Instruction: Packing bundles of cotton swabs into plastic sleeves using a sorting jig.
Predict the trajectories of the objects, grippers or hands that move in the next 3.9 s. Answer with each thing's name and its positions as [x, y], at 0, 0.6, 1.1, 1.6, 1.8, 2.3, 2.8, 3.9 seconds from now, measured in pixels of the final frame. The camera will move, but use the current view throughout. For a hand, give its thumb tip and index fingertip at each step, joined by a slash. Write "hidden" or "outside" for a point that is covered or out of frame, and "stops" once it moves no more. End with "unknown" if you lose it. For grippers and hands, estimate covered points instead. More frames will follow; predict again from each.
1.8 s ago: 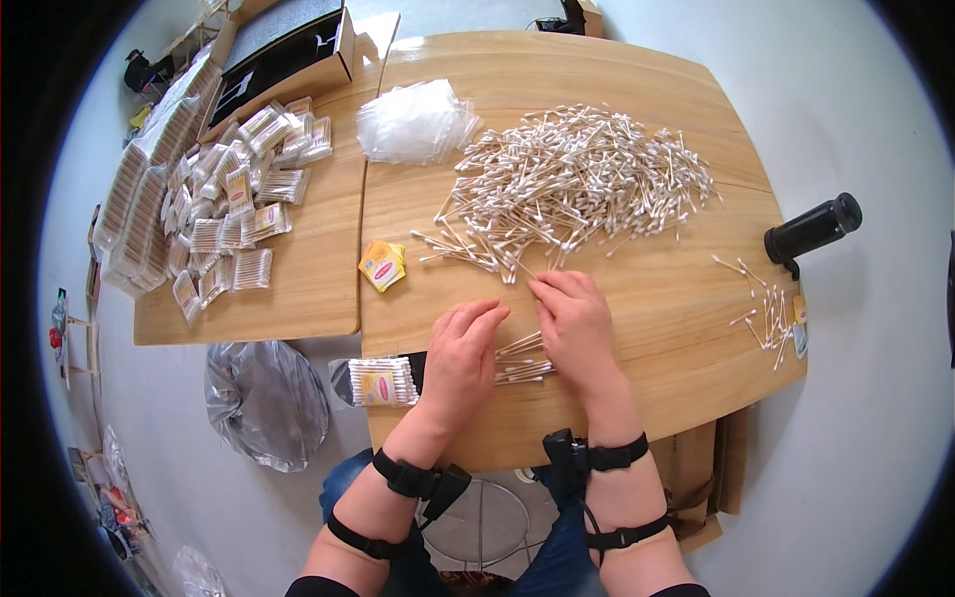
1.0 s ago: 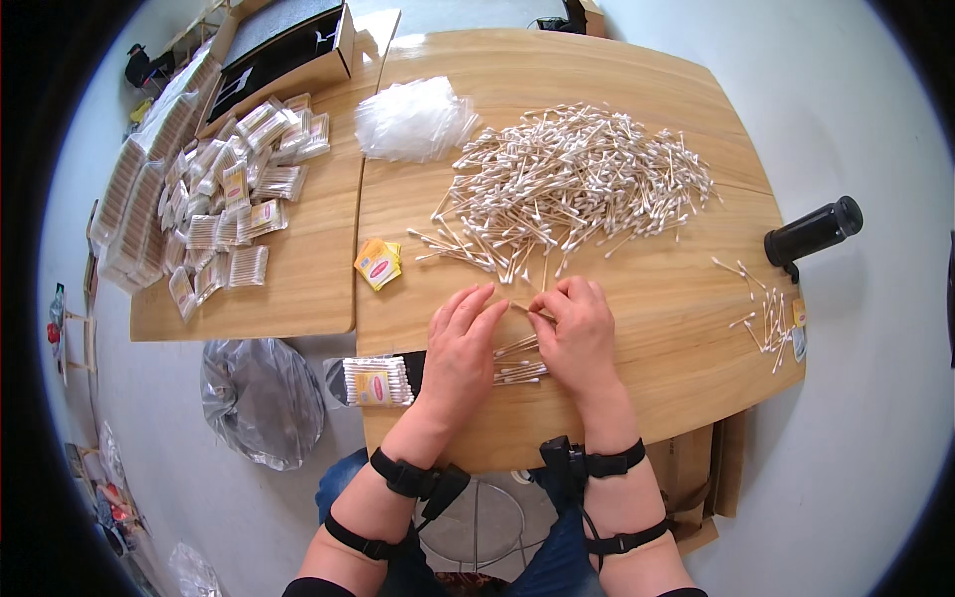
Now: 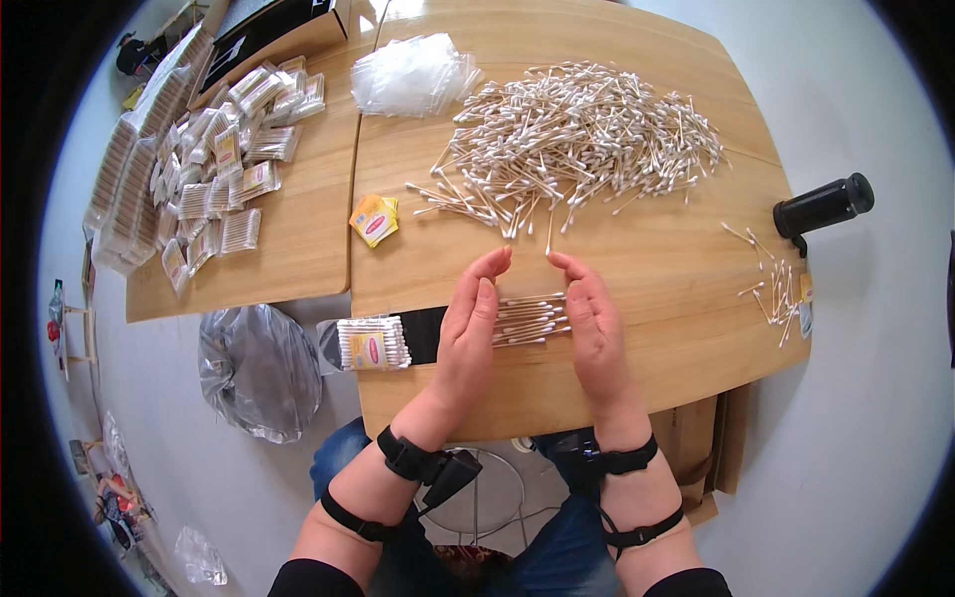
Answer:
single cotton swab: [549, 234] [549, 234] [549, 234] [549, 234] [549, 234] [549, 234] [549, 234] [537, 258]
left hand: [485, 283]/[503, 253] [518, 313]/[513, 266] [534, 337]/[533, 282] [520, 326]/[517, 275] stops
right hand: [566, 290]/[556, 263] [617, 275]/[584, 255] [608, 277]/[580, 287] [564, 320]/[563, 339] [566, 314]/[564, 333] [568, 308]/[563, 323] [571, 299]/[564, 313] [560, 281]/[555, 271]

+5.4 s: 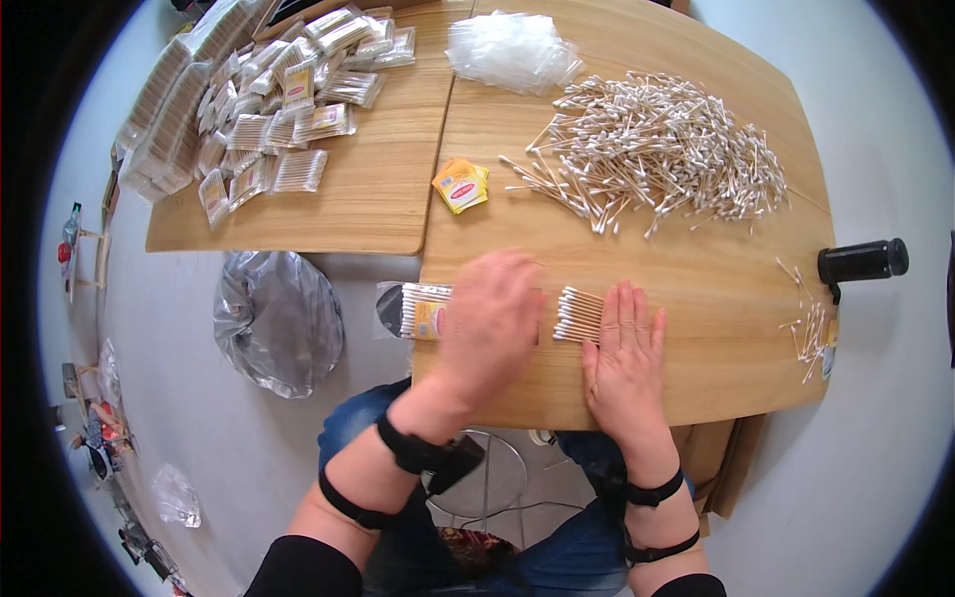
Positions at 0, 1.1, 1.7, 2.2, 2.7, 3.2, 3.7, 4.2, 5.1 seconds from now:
clear labeled sleeve of cotton swabs: [424, 312] [438, 313] [439, 315] [428, 315] [351, 312] [491, 251] [547, 238] [571, 263] [576, 255]
row of cotton swabs: [582, 316] [476, 316] [480, 314] hidden hidden hidden hidden hidden hidden
left hand: [534, 294]/[529, 268] [421, 266]/[416, 276] [406, 314]/[427, 258] [413, 319]/[425, 258] [342, 323]/[356, 283] [501, 261]/[507, 207] [560, 250]/[564, 203] [575, 294]/[597, 257] [596, 273]/[597, 259]
right hand: [587, 344]/[616, 290] [484, 339]/[489, 279] [463, 364]/[503, 280] [417, 363]/[446, 286] [367, 360]/[367, 282] [497, 294]/[519, 203] [556, 282]/[575, 201] [583, 278]/[586, 258] [597, 259]/[609, 259]

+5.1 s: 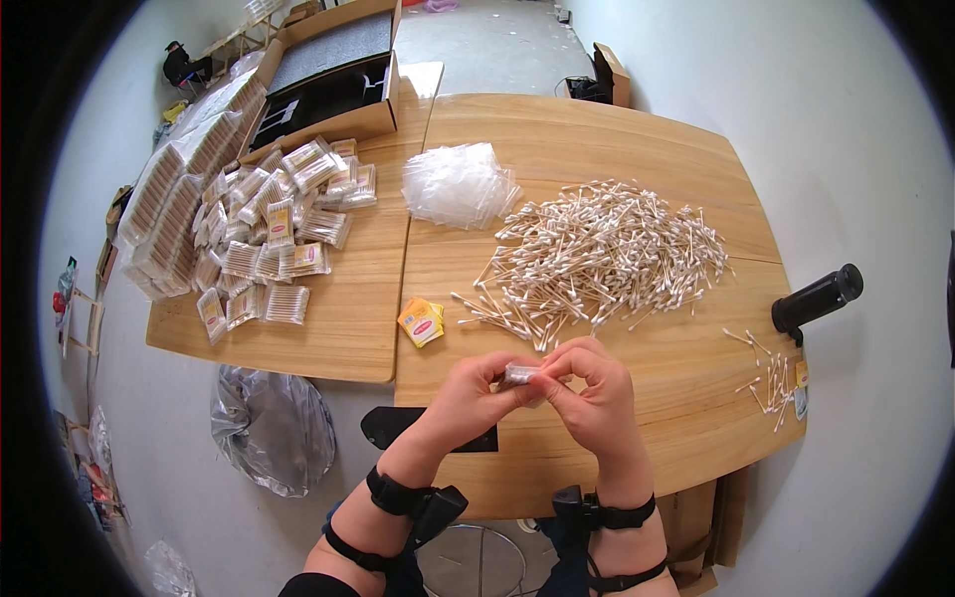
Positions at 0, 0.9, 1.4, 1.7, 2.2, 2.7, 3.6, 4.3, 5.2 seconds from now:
left hand: [540, 387]/[542, 374] [507, 353]/[520, 347] [503, 355]/[510, 350] [502, 353]/[507, 348] [505, 357]/[499, 356] [527, 366]/[520, 361] [534, 356]/[522, 354] [526, 363]/[518, 356] [527, 359]/[511, 349]
right hand: [537, 378]/[546, 377] [543, 360]/[549, 359] [547, 362]/[552, 360] [544, 364]/[549, 361] [547, 366]/[553, 363] [547, 370]/[551, 368] [564, 356]/[577, 364] [562, 362]/[577, 364] [541, 357]/[552, 355]

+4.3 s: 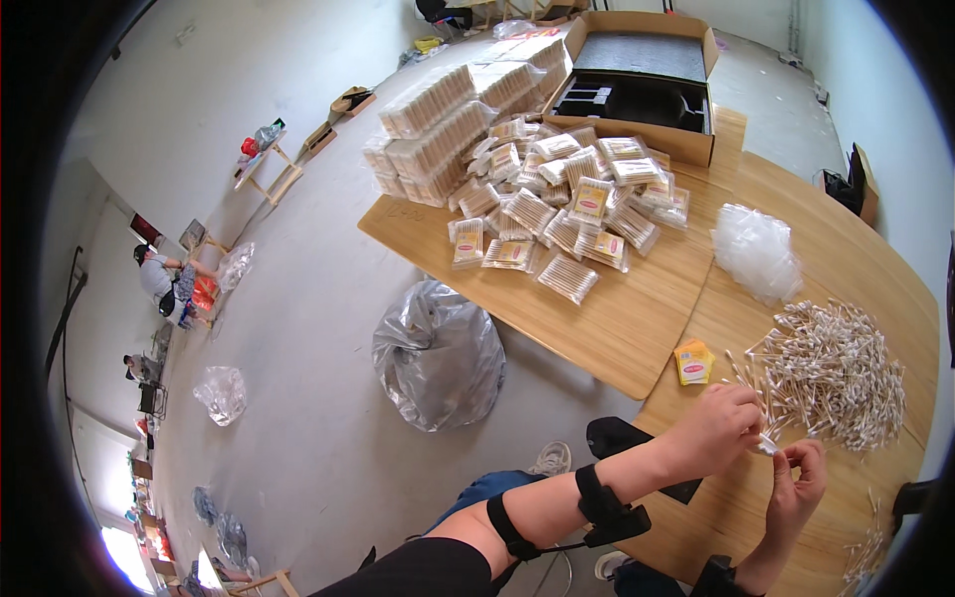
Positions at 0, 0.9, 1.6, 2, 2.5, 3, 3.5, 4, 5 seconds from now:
clear labeled sleeve of cotton swabs: [766, 445] [752, 438] [749, 448] [753, 450] [739, 452] [752, 454] [749, 471] [652, 243] [652, 243]
left hand: [752, 441]/[752, 431] [754, 438]/[745, 422] [748, 432]/[753, 433] [751, 431]/[757, 435] [747, 418]/[752, 434] [745, 474]/[746, 470] [736, 496]/[739, 489] [668, 324]/[678, 322] [750, 286]/[742, 250]
right hand: [774, 454]/[783, 461] [762, 441]/[769, 444] [759, 442]/[756, 445] [762, 444]/[757, 448] [763, 436]/[756, 446] [777, 440]/[776, 441] [750, 459]/[753, 456] [780, 441]/[777, 435] [810, 449]/[805, 446]

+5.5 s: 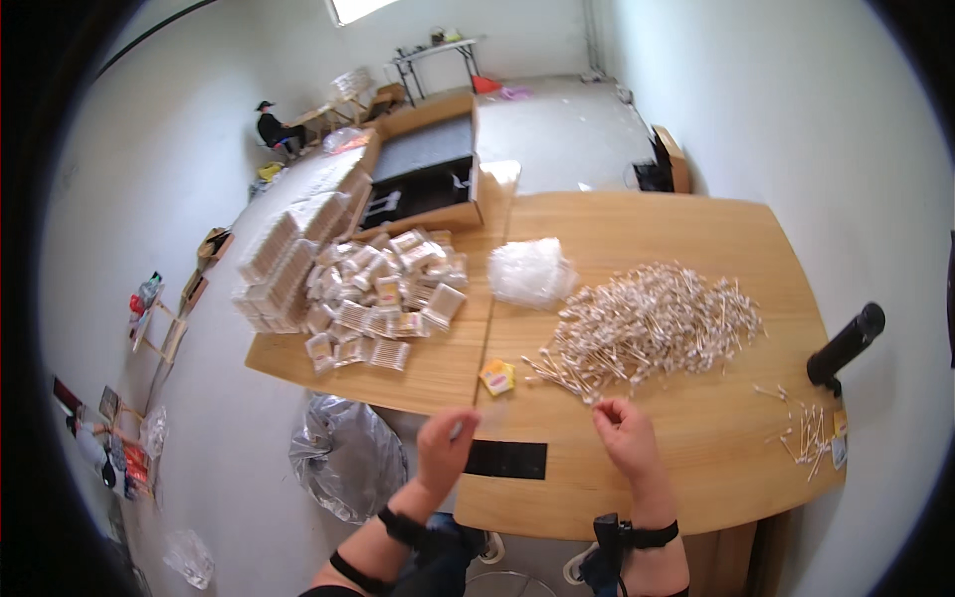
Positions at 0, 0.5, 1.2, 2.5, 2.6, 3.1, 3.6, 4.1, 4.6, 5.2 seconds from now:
empty clear plastic sleeve: [486, 416] [478, 565] outside outside outside [412, 584] [427, 484] [434, 445] stops
left hand: [477, 419]/[475, 415] [486, 555]/[482, 550] outside outside outside [440, 586]/[433, 555] [447, 491]/[436, 464] [463, 457]/[464, 431] [490, 458]/[510, 414] [511, 460]/[491, 423]
right hand: [593, 416]/[595, 412] [561, 482]/[571, 465] outside outside outside [583, 492]/[598, 461] [603, 465]/[637, 437] [601, 470]/[634, 443] stops

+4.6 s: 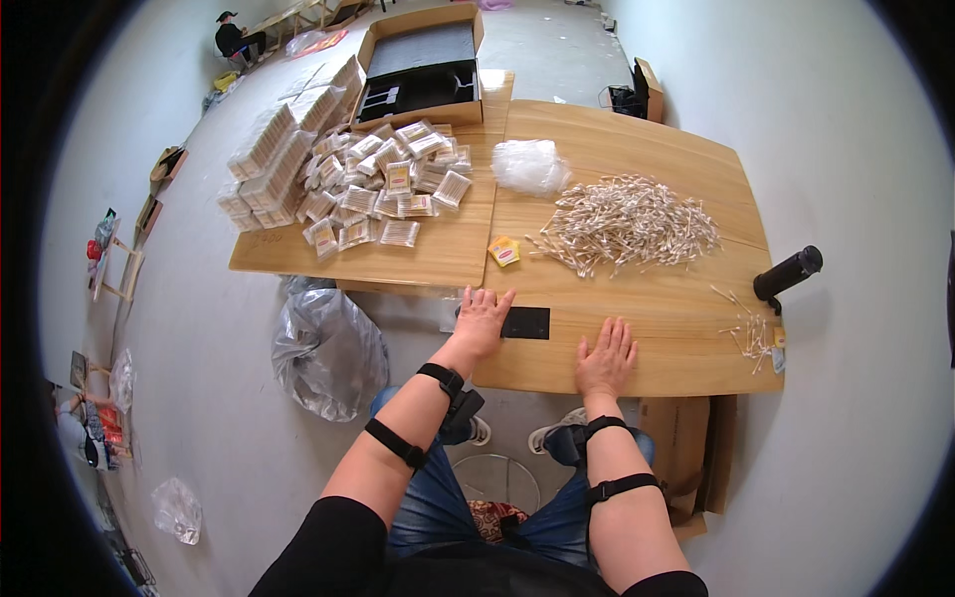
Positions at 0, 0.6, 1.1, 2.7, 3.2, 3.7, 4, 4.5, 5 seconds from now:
empty clear plastic sleeve: [451, 316] [457, 317] [459, 320] [480, 319] stops
small bunch of cotton swabs: hidden hidden hidden hidden [560, 255] [586, 309] [580, 309] stops
left hand: [491, 330]/[510, 289] [513, 330]/[497, 294] [509, 330]/[495, 297] [558, 346]/[551, 317] [561, 353]/[554, 321] [558, 349]/[551, 313] [558, 350]/[548, 314] [557, 349]/[547, 310] [557, 348]/[553, 320]
right hand: [585, 341]/[613, 319] [584, 341]/[612, 321] [583, 342]/[610, 321] [587, 341]/[611, 320] [552, 279]/[550, 260] [598, 334]/[604, 314] [579, 330]/[582, 326] [594, 344]/[599, 331] [589, 326]/[590, 315]

